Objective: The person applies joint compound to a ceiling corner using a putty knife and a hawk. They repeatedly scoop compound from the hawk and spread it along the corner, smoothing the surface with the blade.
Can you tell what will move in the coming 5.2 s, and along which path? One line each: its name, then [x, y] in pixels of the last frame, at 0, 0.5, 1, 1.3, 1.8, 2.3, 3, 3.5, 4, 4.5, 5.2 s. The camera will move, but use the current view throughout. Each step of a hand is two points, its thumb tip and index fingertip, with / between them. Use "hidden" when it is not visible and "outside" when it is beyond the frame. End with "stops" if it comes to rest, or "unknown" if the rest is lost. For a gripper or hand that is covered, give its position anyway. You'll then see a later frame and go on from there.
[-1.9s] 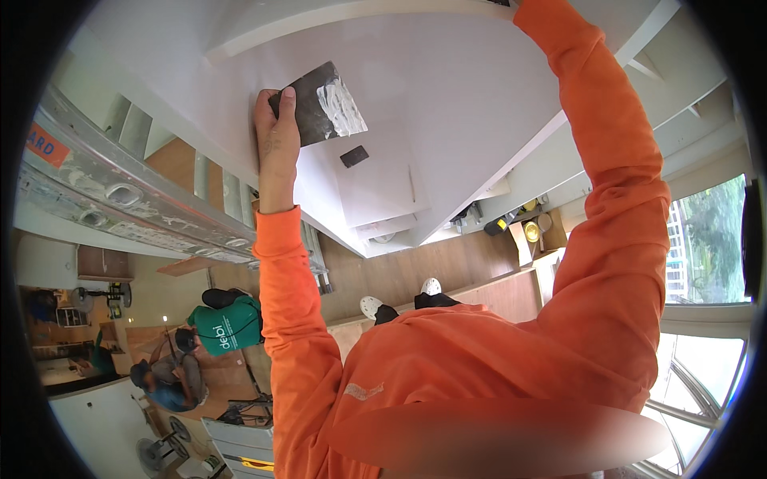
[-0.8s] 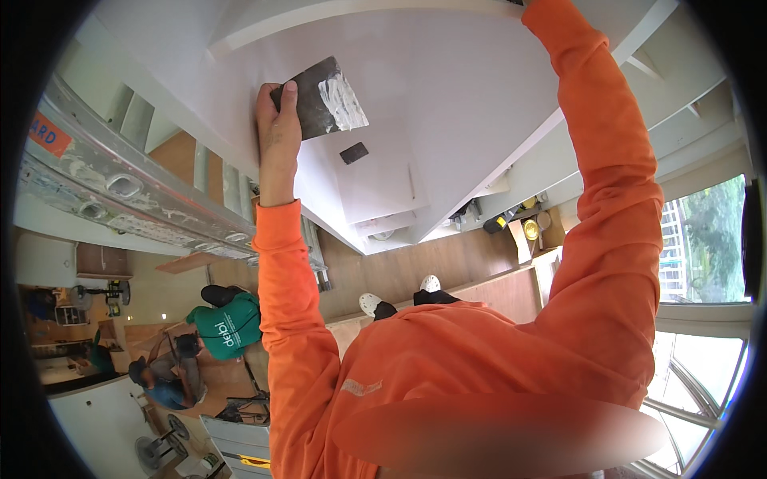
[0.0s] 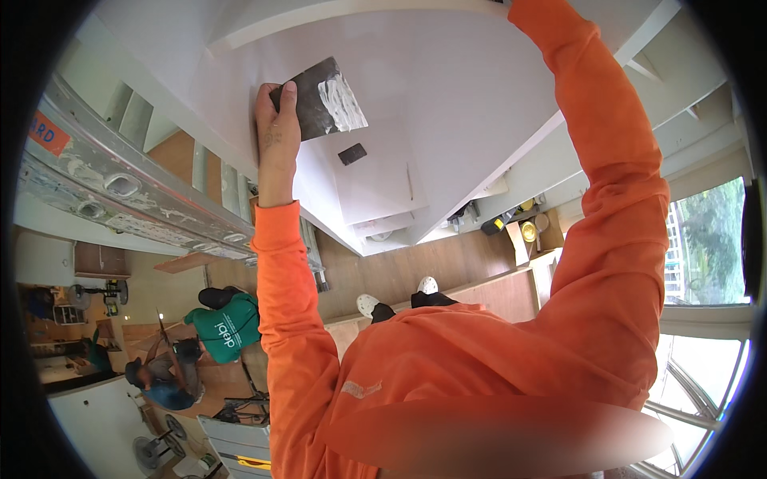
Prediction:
right hand: outside outside outside outside outside outside outside [490, 29]/outside [446, 41]/outside [412, 40]/[403, 9] [418, 33]/outside

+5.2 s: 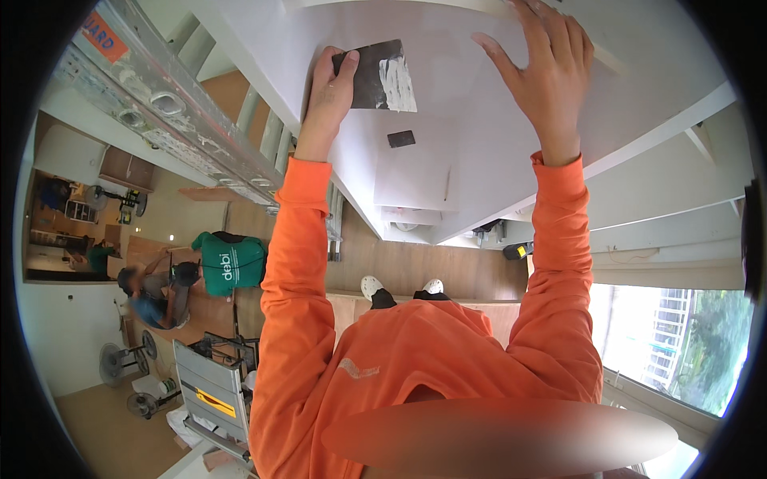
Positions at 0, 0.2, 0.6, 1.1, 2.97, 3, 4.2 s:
right hand: [492, 38]/[517, 3] [452, 25]/outside [440, 12]/outside [446, 13]/outside [344, 4]/outside [343, 4]/outside [438, 120]/[439, 108]

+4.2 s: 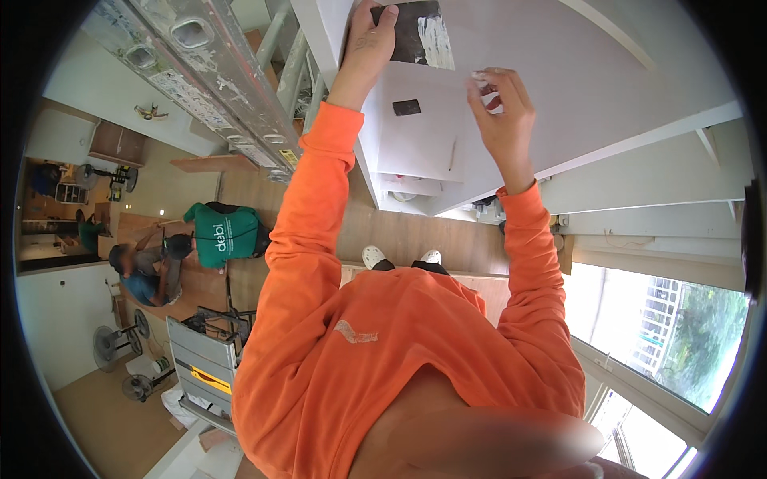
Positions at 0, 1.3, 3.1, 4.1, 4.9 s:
dark metal putty blade with white compound: [418, 34] [417, 35] [406, 43] [389, 57] [391, 60]
left hand: [389, 11]/[382, 16] [391, 12]/[385, 15] [385, 14]/[380, 20] [361, 26]/[345, 35] [366, 45]/[352, 46]
right hand: [472, 84]/[475, 72] [438, 92]/[441, 64] [482, 109]/[491, 85] [533, 6]/outside outside

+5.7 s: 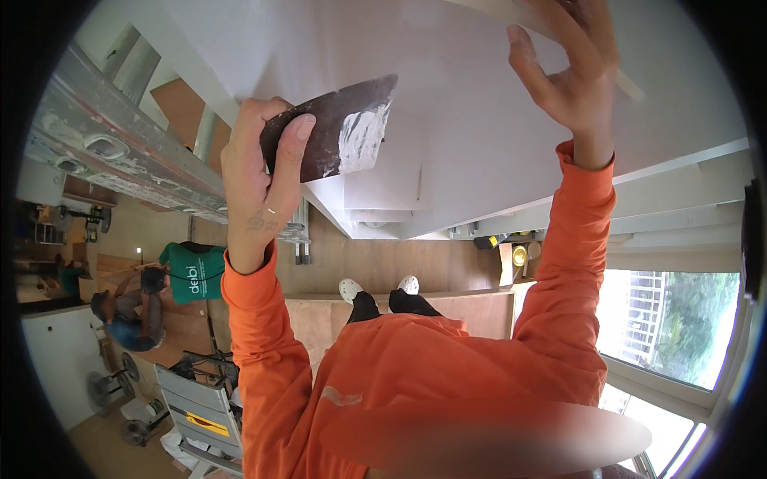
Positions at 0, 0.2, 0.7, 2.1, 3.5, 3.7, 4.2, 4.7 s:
right hand: [525, 34]/outside [522, 26]/outside [532, 32]/[515, 1] [565, 42]/[544, 14] [472, 39]/outside [499, 62]/[529, 13] [520, 67]/[553, 32] [520, 67]/[556, 26]

